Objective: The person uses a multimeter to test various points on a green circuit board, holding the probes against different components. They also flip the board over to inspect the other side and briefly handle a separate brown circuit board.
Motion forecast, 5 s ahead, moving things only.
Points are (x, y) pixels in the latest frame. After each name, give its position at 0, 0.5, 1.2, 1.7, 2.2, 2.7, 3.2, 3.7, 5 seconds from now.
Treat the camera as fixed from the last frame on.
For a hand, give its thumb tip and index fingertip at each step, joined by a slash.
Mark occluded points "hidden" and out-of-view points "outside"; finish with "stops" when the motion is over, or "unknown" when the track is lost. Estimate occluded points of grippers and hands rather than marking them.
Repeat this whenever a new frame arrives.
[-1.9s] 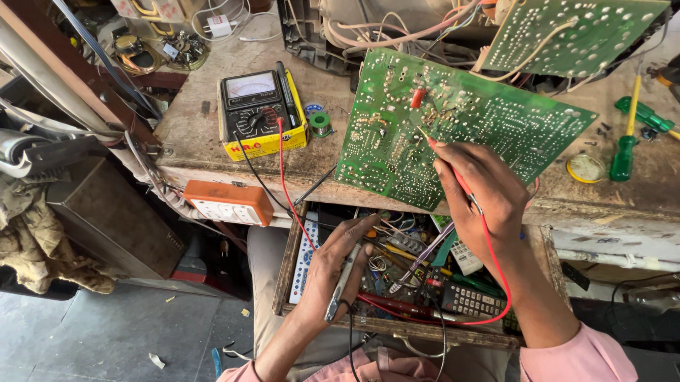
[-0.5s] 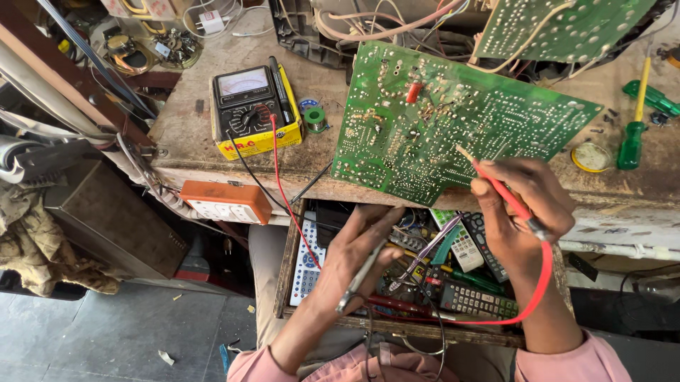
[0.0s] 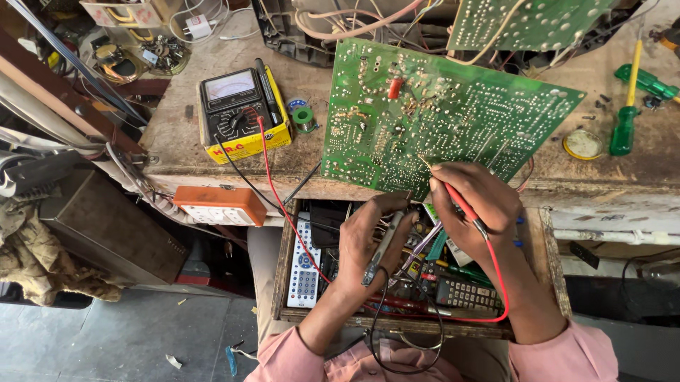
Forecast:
red multimeter probe: (457, 198) (452, 204) (462, 199) (462, 199) (468, 201) (468, 204) (461, 218) (457, 211) (453, 207)
grey-black multimeter probe: (384, 246) (390, 226) (395, 218) (397, 216) (403, 215) (390, 223) (242, 134) (216, 145) (232, 146)
left hand: (412, 217)/(401, 202) (419, 197)/(407, 180) (419, 185)/(411, 169) (419, 185)/(415, 169) (424, 186)/(418, 169) (407, 193)/(402, 178) (236, 122)/(248, 114) (244, 117)/(245, 120) (236, 113)/(259, 112)
right hand: (436, 177)/(437, 167) (433, 180)/(434, 170) (437, 178)/(439, 166) (441, 177)/(442, 165) (444, 175)/(448, 166) (442, 177)/(445, 169) (433, 194)/(435, 182) (430, 190)/(432, 181) (430, 179)/(432, 172)

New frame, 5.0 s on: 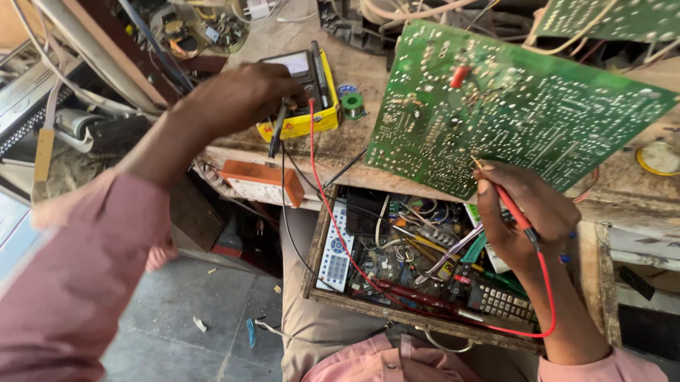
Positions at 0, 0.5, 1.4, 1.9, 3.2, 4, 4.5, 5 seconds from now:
red multimeter probe: (510, 206) (513, 201) (513, 202) (519, 202) (520, 204) (522, 195) (518, 196) (514, 197)
grey-black multimeter probe: (278, 127) (410, 214) (429, 207) (435, 206) (434, 208) (435, 209) (436, 214) (432, 215)
left hand: (285, 94)/(307, 94) (444, 187)/(442, 162) (463, 181)/(460, 161) (461, 186)/(461, 166) (465, 186)/(466, 164) (466, 185)/(468, 163) (465, 187)/(470, 163) (465, 189)/(466, 169)

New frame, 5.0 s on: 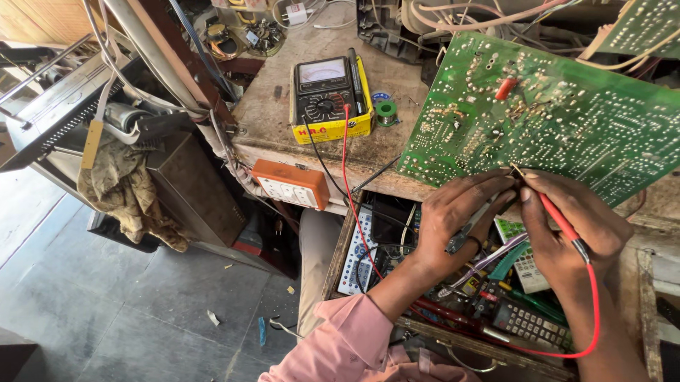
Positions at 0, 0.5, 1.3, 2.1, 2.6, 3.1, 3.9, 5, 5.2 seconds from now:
large circuit board, green on one side and brown on the other: (542, 119) (542, 119) (530, 130) (521, 128) (522, 127) (524, 124) (541, 132) (544, 126) (548, 126)
red multimeter probe: (557, 216) outside outside outside (677, 207) outside outside outside outside
grey-black multimeter probe: (467, 227) (363, 192) (364, 171) (360, 183) (363, 183) (364, 182) stops
left hand: (503, 203)/(508, 183) (390, 153)/(394, 143) (393, 150)/(396, 136) (386, 165)/(388, 150) (388, 168)/(391, 148) (390, 166)/(392, 146) (397, 168)/(402, 151) (394, 176)/(403, 158) (397, 177)/(406, 159)
right hand: (529, 184)/(534, 174) outside (649, 167)/(662, 136) (633, 170)/(644, 143) (622, 171)/(636, 148) (629, 171)/(645, 156) outside outside outside

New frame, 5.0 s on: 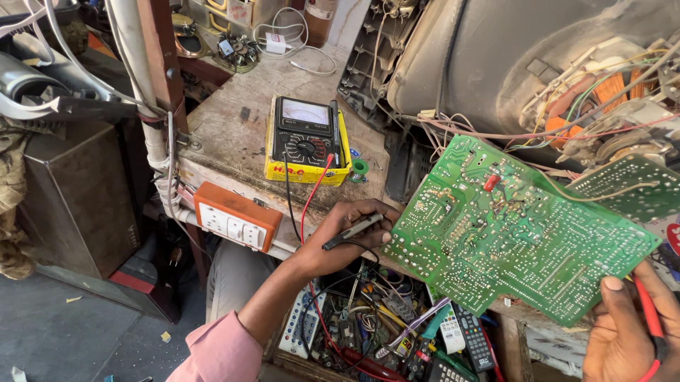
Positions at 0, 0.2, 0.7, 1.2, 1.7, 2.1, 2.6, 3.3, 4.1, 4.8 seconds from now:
large circuit board, green on one side and brown on the other: (510, 228) (513, 229) (518, 233) (521, 235) (508, 238) (540, 308) (518, 279) (499, 269) (496, 270) (492, 272)
red multimeter probe: (648, 310) (652, 313) (656, 313) (659, 316) (620, 304) hidden hidden hidden hidden hidden
grey-black multimeter probe: (353, 230) (356, 230) (359, 232) (362, 233) (364, 270) outside outside outside outside (392, 376)
left hand: (391, 238)/(400, 223) (392, 239)/(401, 224) (396, 239)/(402, 225) (399, 238)/(402, 224) (396, 260)/(402, 245) (399, 343)/(427, 316) (421, 358)/(428, 345) outside outside (431, 354)/(452, 340)
right hand: (609, 288)/(630, 263) (611, 288)/(634, 263) (615, 285)/(635, 258) (617, 286)/(639, 262) (589, 284)/(607, 266) (643, 272)/(598, 239) (603, 248)/(568, 223) (593, 245)/(562, 221) unknown

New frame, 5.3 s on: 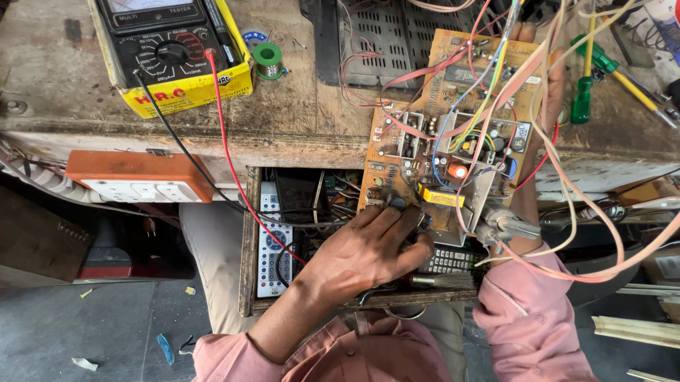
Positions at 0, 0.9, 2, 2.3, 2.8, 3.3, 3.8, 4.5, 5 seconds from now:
grey-black multimeter probe: (364, 298) (362, 298) (369, 337) (369, 338) (369, 337) (368, 343) (416, 355) (419, 350) (417, 348)
left hand: (406, 253)/(421, 236) (402, 255)/(417, 242) (392, 288)/(404, 267) (392, 289)/(400, 269) (393, 288)/(399, 268) (397, 292)/(403, 272) (447, 298)/(449, 282) (450, 292)/(451, 273) (446, 294)/(453, 272)

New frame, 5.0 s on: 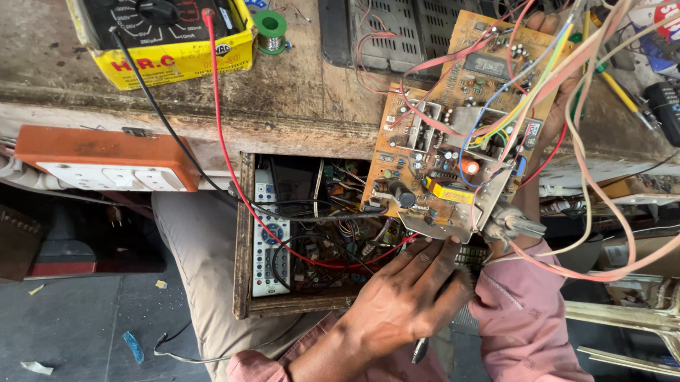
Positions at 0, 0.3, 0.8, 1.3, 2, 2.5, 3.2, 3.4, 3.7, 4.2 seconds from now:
large circuit board, green on one side and brown on the other: (473, 129) (469, 129) (470, 130) (485, 134) (501, 126) (487, 124) (477, 128) (472, 124) (457, 127) (486, 131)
grey-black multimeter probe: (420, 349) (418, 344) (416, 342) (456, 328) (468, 281) (502, 195) (471, 304) (475, 316) stops
left hand: (448, 293)/(457, 271) (443, 296)/(458, 270) (437, 295)/(459, 270) (459, 286)/(480, 259) (514, 230)/(506, 230) (568, 153)/(554, 154) (507, 242)/(497, 224) (509, 272)/(480, 232) (500, 260)/(465, 226) (490, 248)/(468, 235)

